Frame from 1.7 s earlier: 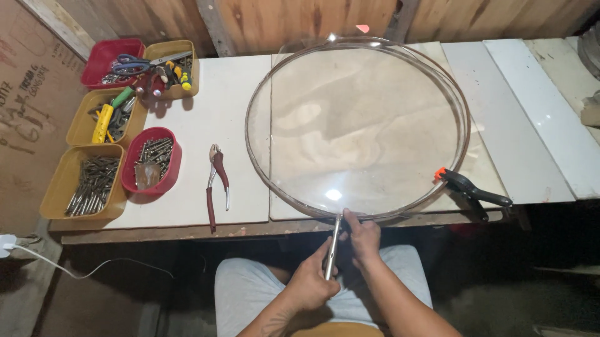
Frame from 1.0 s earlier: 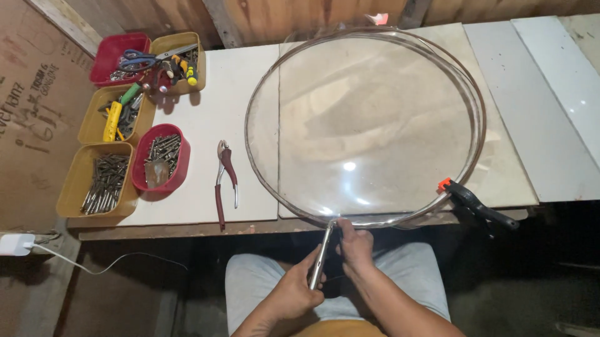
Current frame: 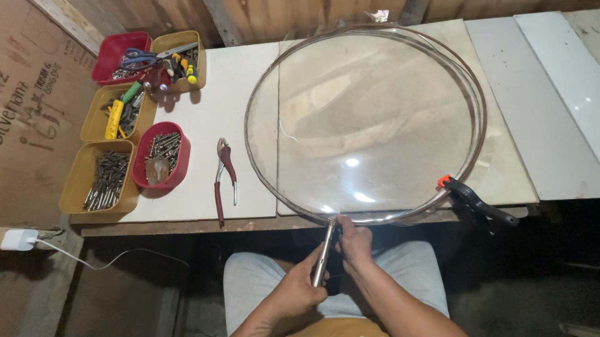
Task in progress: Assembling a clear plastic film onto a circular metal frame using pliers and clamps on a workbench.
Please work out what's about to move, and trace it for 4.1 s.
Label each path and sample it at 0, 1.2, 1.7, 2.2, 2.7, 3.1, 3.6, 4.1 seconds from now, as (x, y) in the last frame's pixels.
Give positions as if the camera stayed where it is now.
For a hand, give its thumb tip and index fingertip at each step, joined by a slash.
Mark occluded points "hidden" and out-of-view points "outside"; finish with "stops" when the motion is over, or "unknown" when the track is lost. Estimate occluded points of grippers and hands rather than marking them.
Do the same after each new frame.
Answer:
left hand: (321, 292)/(331, 240) (327, 290)/(332, 245) (328, 283)/(334, 249) (324, 286)/(330, 243) (319, 288)/(330, 241) (321, 281)/(334, 240) (322, 280)/(339, 251) (320, 281)/(339, 256)
right hand: (339, 213)/(346, 233) (343, 212)/(340, 232) (350, 250)/(355, 261) (340, 217)/(342, 232) stops

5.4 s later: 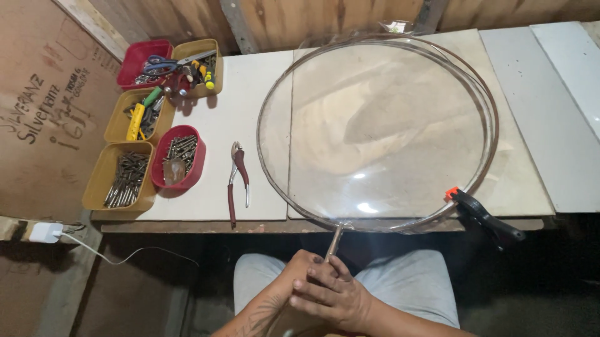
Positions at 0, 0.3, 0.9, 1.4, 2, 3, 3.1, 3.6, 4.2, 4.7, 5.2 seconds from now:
circular metal frame with clamped clear film: (378, 133) (379, 132) (376, 134) (375, 138) (374, 138) (375, 136) (373, 136) (375, 137) (367, 144) (382, 152) (382, 150)
silver locking pliers: (331, 253) (333, 251) (332, 256) (331, 256) (331, 256) (332, 255) (331, 254) (330, 254) (332, 261) (362, 271) (361, 269)
red-handled pliers: (237, 177) (237, 177) (237, 176) (226, 180) (212, 184) (246, 199) (248, 210) (247, 220) (270, 247) (283, 249) (283, 245)
left hand: (329, 279)/(325, 289) (353, 278)/(349, 298) (251, 195)/(235, 187) (213, 195)/(208, 190) (204, 169)/(211, 170) (246, 199)/(228, 194) (260, 207)/(227, 203) (244, 237)/(229, 208) (279, 272)/(290, 252) (290, 278)/(305, 250) (283, 267)/(296, 264)
right hand: (318, 298)/(293, 299) (314, 297)/(291, 296) (310, 286)/(293, 301) (305, 294)/(295, 299) (305, 292)/(295, 299) (305, 290)/(299, 297) (305, 288)/(300, 296) (304, 285)/(301, 292) (293, 313)/(301, 314) (356, 318)/(354, 328) (350, 326)/(359, 331)

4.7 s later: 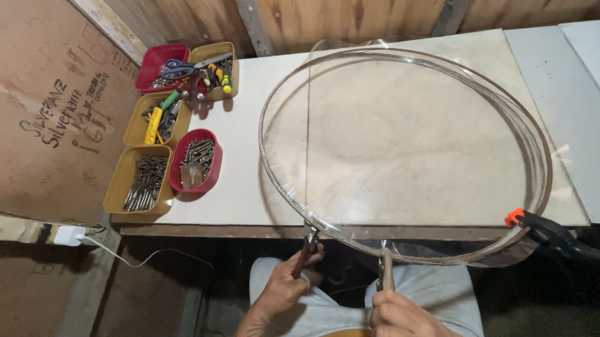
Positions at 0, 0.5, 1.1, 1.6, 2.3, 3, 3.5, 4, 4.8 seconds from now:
circular metal frame with clamped clear film: (405, 156) (406, 155) (405, 154) (404, 155) (402, 155) (401, 153) (403, 153) (397, 148) (402, 155)
silver locking pliers: (386, 279) (386, 278) (381, 275) (378, 276) (373, 275) (365, 273) (363, 272) (337, 267) (372, 284)
left hand: (308, 283)/(323, 255) (301, 272)/(315, 269) (300, 270)/(316, 265) (301, 275)/(317, 265) (299, 275)/(318, 262) (313, 279)/(322, 250) (301, 273)/(308, 270) (303, 276)/(314, 264) (315, 273)/(317, 252)
right hand: (381, 328)/outside (378, 336)/outside (371, 332)/(375, 335) outside/(368, 336) outside/(363, 331) (324, 323)/(345, 333) (324, 318)/(338, 330) (304, 305)/(310, 312) (356, 333)/outside

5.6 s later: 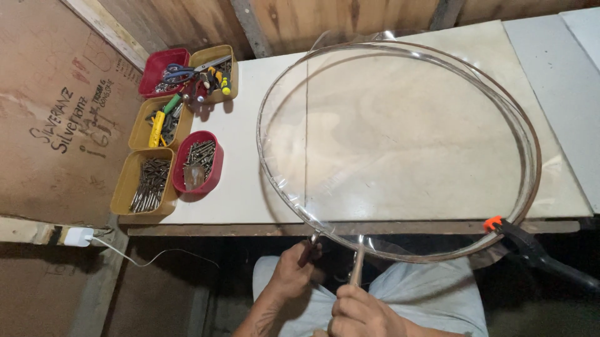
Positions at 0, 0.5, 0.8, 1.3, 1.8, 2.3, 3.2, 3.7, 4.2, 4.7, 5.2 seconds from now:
circular metal frame with clamped clear film: (398, 151) (398, 148) (399, 149) (403, 147) (403, 148) (402, 147) (406, 146) (410, 142) (419, 142) (425, 144) (425, 149)
silver locking pliers: (355, 276) (341, 269) (342, 273) (343, 267) (342, 267) (341, 265) (345, 264) (348, 260) (342, 260) (357, 263) (373, 271)
red-handled pliers: (308, 252) (308, 253) (309, 254) (312, 252) (317, 254) (316, 252) (323, 256) (318, 253) (272, 244) (287, 245) (304, 246)
left hand: (316, 270)/(320, 256) (314, 262)/(314, 261) (312, 267)/(311, 264) (318, 262)/(321, 264) (319, 269)/(323, 266) (318, 266)/(318, 266) (335, 269)/(329, 265) (321, 277)/(324, 263) (278, 256)/(268, 272) (286, 270)/(297, 267) (314, 273)/(314, 256)
right hand: (322, 332)/(343, 332) (303, 308)/(311, 324) (304, 313)/(327, 323) (305, 303)/(310, 317) (303, 304)/(307, 315) (304, 309)/(307, 312) (308, 306)/(313, 310) (317, 299)/(323, 304) (309, 294)/(315, 298) (326, 305)/(334, 309) (336, 309)/(346, 320)

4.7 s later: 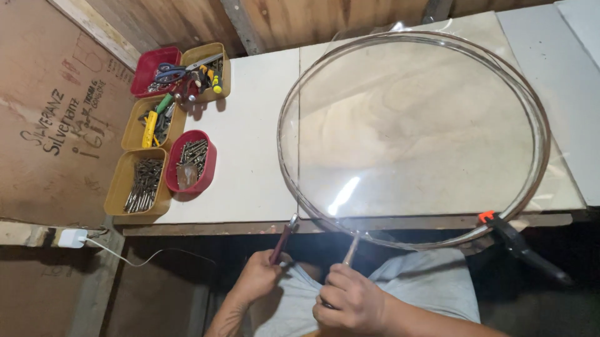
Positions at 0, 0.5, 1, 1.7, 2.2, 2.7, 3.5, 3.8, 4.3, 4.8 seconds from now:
circular metal frame with clamped clear film: (412, 140) (414, 145) (415, 151) (415, 153) (416, 152) (408, 149) stops
silver locking pliers: (347, 261) (362, 269) (377, 276) (373, 277) (369, 278) (346, 274) (345, 272) stops
red-handled pliers: (280, 244) (297, 245) (305, 248) (303, 246) (300, 247) (295, 245) (298, 245) (302, 246) (301, 247) (309, 252)
left hand: (280, 269)/(291, 266) (307, 272)/(307, 254) (305, 273)/(321, 250) (303, 259)/(302, 264) (293, 272)/(310, 263) (291, 266)/(285, 265) (292, 270)/(304, 267) (307, 274)/(309, 268) (300, 271)/(292, 267) (312, 279)/(301, 278)
right hand: (315, 304)/(324, 308) (325, 308)/(335, 319) (351, 327)/(366, 329) (354, 325)/(363, 327) (342, 326)/(358, 325) (312, 327)/(325, 321) (313, 308)/(324, 315) (313, 308)/(323, 314) stops

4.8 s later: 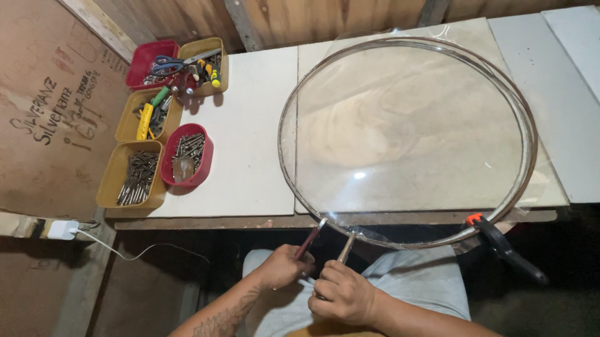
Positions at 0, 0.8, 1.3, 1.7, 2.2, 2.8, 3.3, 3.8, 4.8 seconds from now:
silver locking pliers: (341, 259) (340, 260) (340, 259) (340, 258) (340, 258) (340, 259) (341, 259) (345, 261) (353, 263)
red-handled pliers: (306, 244) (308, 248) (311, 249) (311, 248) (315, 252) (318, 252) (312, 250) (307, 245) (299, 239)
left hand: (308, 271)/(298, 270) (312, 270)/(300, 271) (306, 275)/(301, 274) (307, 274)/(315, 276) (314, 277)/(310, 279) (319, 277)/(309, 277) (307, 277)/(312, 277) (303, 273)/(310, 275) (299, 267)/(293, 265)
right hand: (310, 293)/(319, 300) (308, 292)/(318, 299) (309, 292)/(317, 299) (309, 292)/(314, 298) (308, 291)/(317, 297) (311, 292)/(317, 298) (310, 293)/(318, 300) (315, 297)/(324, 302) (320, 299)/(333, 308)

